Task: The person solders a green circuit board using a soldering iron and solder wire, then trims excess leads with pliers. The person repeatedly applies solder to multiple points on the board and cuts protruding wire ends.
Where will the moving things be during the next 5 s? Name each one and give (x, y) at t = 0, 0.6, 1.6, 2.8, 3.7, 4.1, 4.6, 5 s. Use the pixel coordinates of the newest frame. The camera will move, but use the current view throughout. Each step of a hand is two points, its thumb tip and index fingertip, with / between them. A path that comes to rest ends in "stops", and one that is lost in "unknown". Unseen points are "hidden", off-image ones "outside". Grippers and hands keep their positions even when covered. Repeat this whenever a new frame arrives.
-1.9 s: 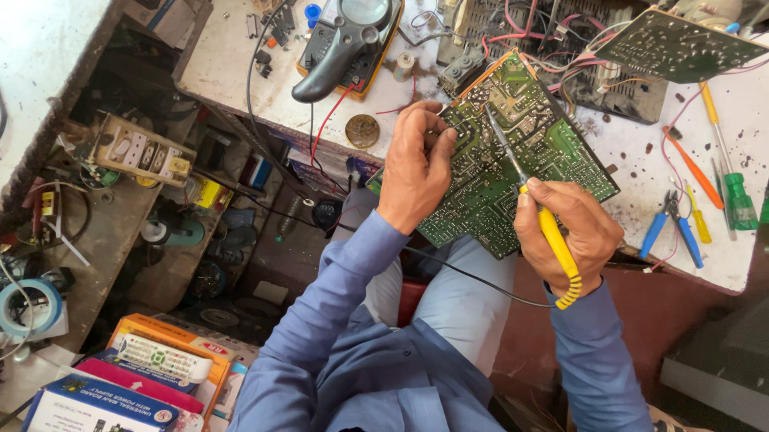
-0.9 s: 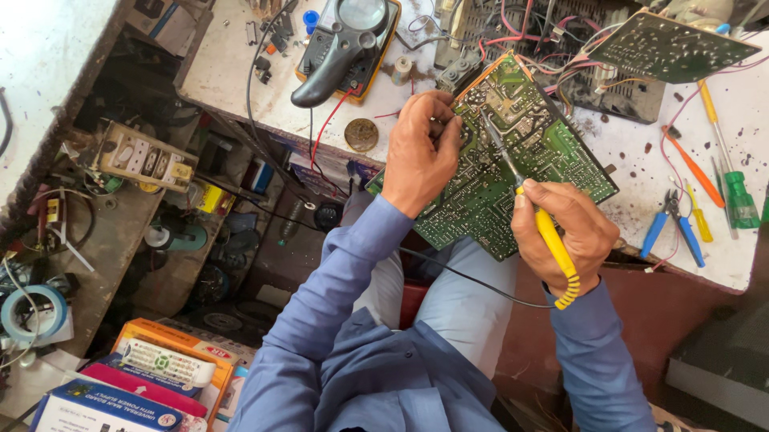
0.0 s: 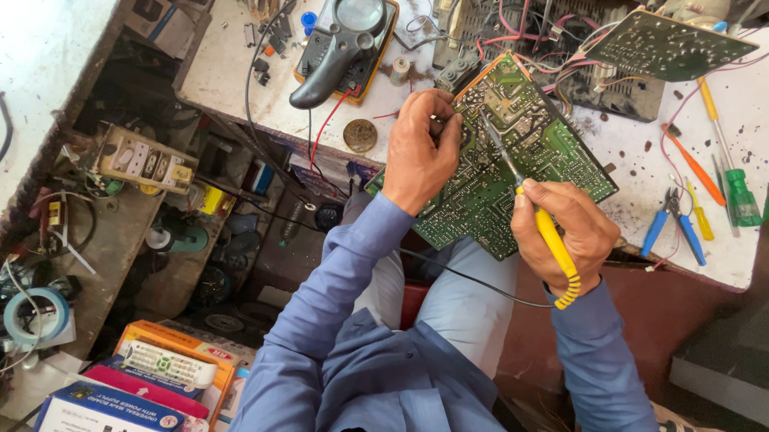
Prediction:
yellow soldering iron: (540, 216) (535, 216) (563, 214) (542, 213) stops
right hand: (521, 192)/(530, 182) (519, 193)/(528, 183) (550, 189)/(561, 179) (529, 190)/(538, 179) (538, 189)/(546, 179) (531, 188)/(539, 178) (529, 189)/(537, 178) (535, 191)/(543, 180)

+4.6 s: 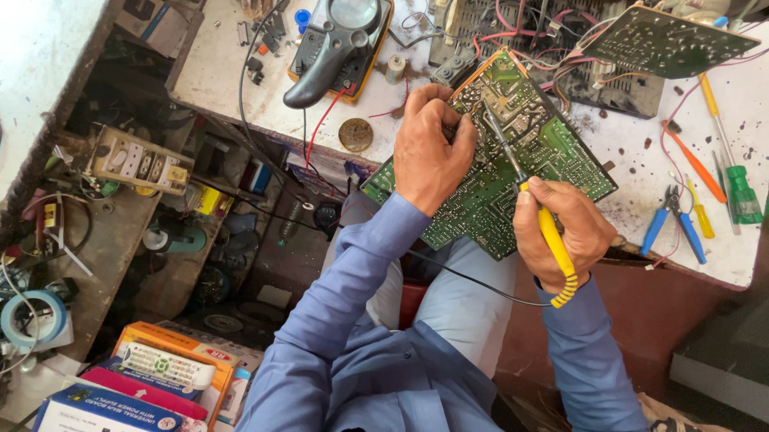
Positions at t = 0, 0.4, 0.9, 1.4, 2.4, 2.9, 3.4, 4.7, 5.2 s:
yellow soldering iron: (542, 214) (547, 214) (543, 216) (539, 214) (542, 212) (555, 219) (568, 244) (318, 233) (210, 49)
left hand: (467, 119)/(451, 128) (467, 119)/(451, 128) (467, 119)/(454, 124) (467, 121)/(456, 124) (467, 115)/(454, 115) (466, 115)/(452, 116) (463, 114)/(450, 116) (319, 214)/(328, 220) (212, 75)/(210, 59)
right hand: (529, 190)/(538, 179) (536, 192)/(544, 181) (531, 194)/(539, 183) (527, 192)/(534, 182) (528, 192)/(537, 182) (543, 198)/(555, 189) (557, 226)/(566, 215) (338, 265)/(354, 209) (606, 208)/(631, 197)

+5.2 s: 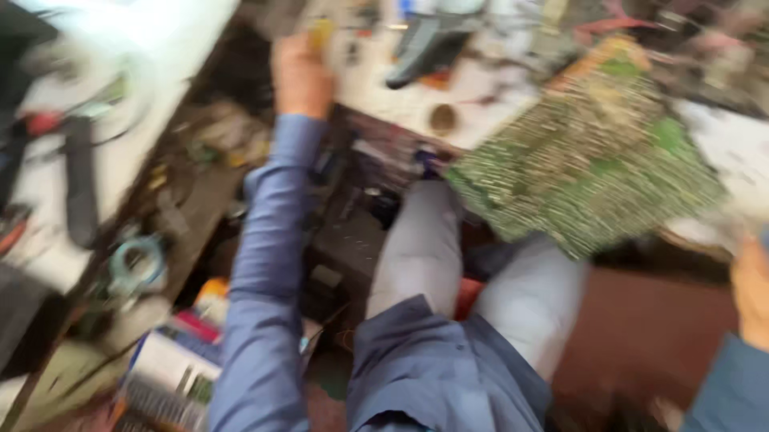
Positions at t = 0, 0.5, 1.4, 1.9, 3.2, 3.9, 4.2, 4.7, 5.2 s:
yellow soldering iron: (320, 36) (330, 54) stops
blue-handled cutting pliers: outside outside (658, 198) (592, 146) (588, 146) (588, 152) (672, 177) outside outside
large green circuit board: (591, 156) (591, 156) (599, 156) (584, 154) (583, 153) (583, 154) (585, 156) (606, 159) (592, 161)
left hand: (314, 61)/(315, 46) (363, 82)/(365, 74) (556, 121)/(552, 112) (551, 117)/(542, 108) (554, 116)/(543, 111) (551, 119)/(543, 114) (546, 121)/(539, 117) (543, 125)/(536, 119) (478, 152)/(472, 149)
right hand: (711, 222)/(744, 213) outside (629, 210)/(661, 169) (586, 146)/(607, 113) (584, 143)/(604, 108) (586, 149)/(602, 114) (662, 178)/(701, 151) outside (706, 194)/(731, 194)

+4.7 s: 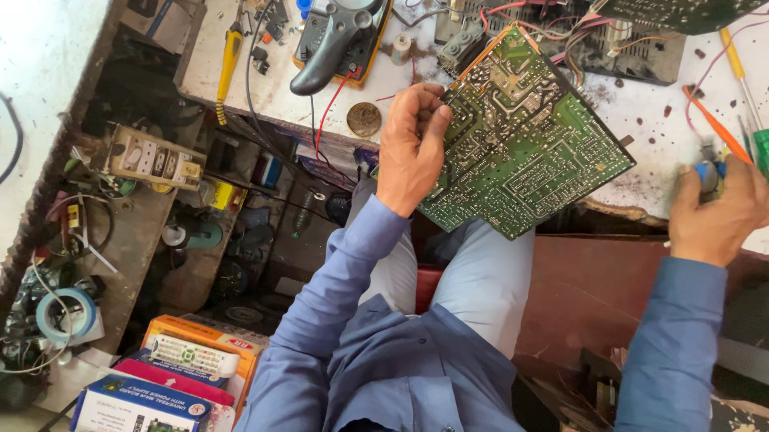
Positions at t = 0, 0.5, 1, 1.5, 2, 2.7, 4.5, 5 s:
large green circuit board: (512, 137) (509, 137) (506, 137) (506, 134) (508, 138) (508, 125) (479, 123) (479, 123)
grey cable with connector and red lead: hidden hidden hidden hidden hidden hidden (420, 301) (305, 342)
left hand: (445, 111)/(438, 106) (387, 147)/(380, 144) (385, 170)/(386, 175) (388, 180)/(387, 181) (392, 174)/(389, 178) (387, 188)/(389, 184) (392, 422)/(400, 429) unknown
right hand: (687, 177)/(727, 170) (606, 157)/(627, 153) (604, 145)/(624, 148) (605, 153)/(625, 144) (608, 155)/(628, 148) (613, 166)/(628, 159) (475, 188)/(475, 179) (367, 192)/(367, 187)

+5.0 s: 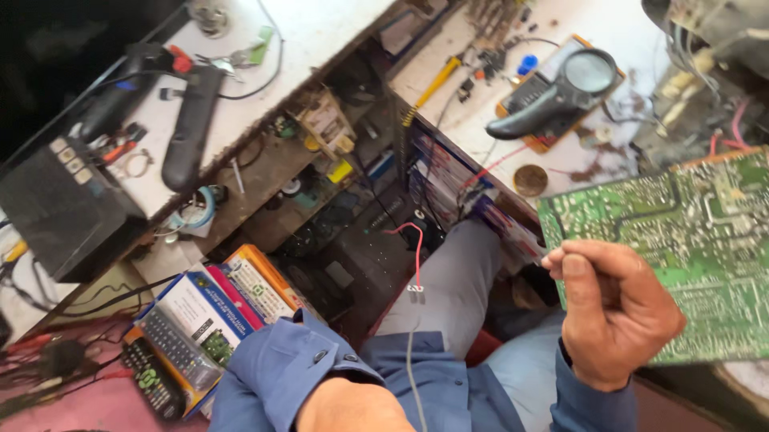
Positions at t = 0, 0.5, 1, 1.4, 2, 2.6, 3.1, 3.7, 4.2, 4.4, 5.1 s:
yellow soldering iron: (440, 79) (440, 79) (440, 79) (440, 79) (440, 79) (440, 79) (440, 79) (440, 79) (440, 79) (445, 76) (755, 219)
grey cable with connector and red lead: (461, 356) (362, 337) (333, 310) (336, 325) hidden hidden hidden hidden hidden hidden hidden
short piece of solder wire: hidden hidden hidden hidden (400, 236) (381, 232) (393, 221) (391, 208) (372, 201) (359, 194) (441, 183)

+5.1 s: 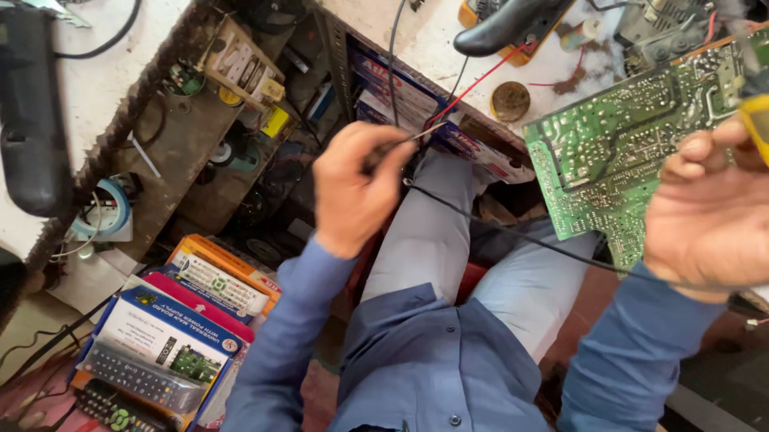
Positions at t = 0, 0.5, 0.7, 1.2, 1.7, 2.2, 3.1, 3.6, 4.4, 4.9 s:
yellow soldering iron: (755, 120) (600, 215) (574, 210) (560, 200) (559, 198) (676, 241) outside outside outside outside
short piece of solder wire: (421, 134) (455, 124) (467, 120) (495, 111) (497, 110) (540, 133) (624, 179) (600, 184) (611, 184) (611, 184)
left hand: (403, 145)/(399, 136) (487, 112)/(486, 104) (488, 113)/(488, 106) (487, 115)/(488, 107) (489, 116)/(487, 110) (481, 111)/(479, 103) (618, 177)/(611, 173) (598, 182)/(591, 180) (606, 188)/(594, 186) (605, 183)/(595, 182)
right hand: outside/(740, 127) (585, 194)/(588, 187) (559, 177)/(562, 181) (545, 169)/(550, 174) (543, 167)/(548, 172) (672, 217)/(660, 206) outside outside outside outside

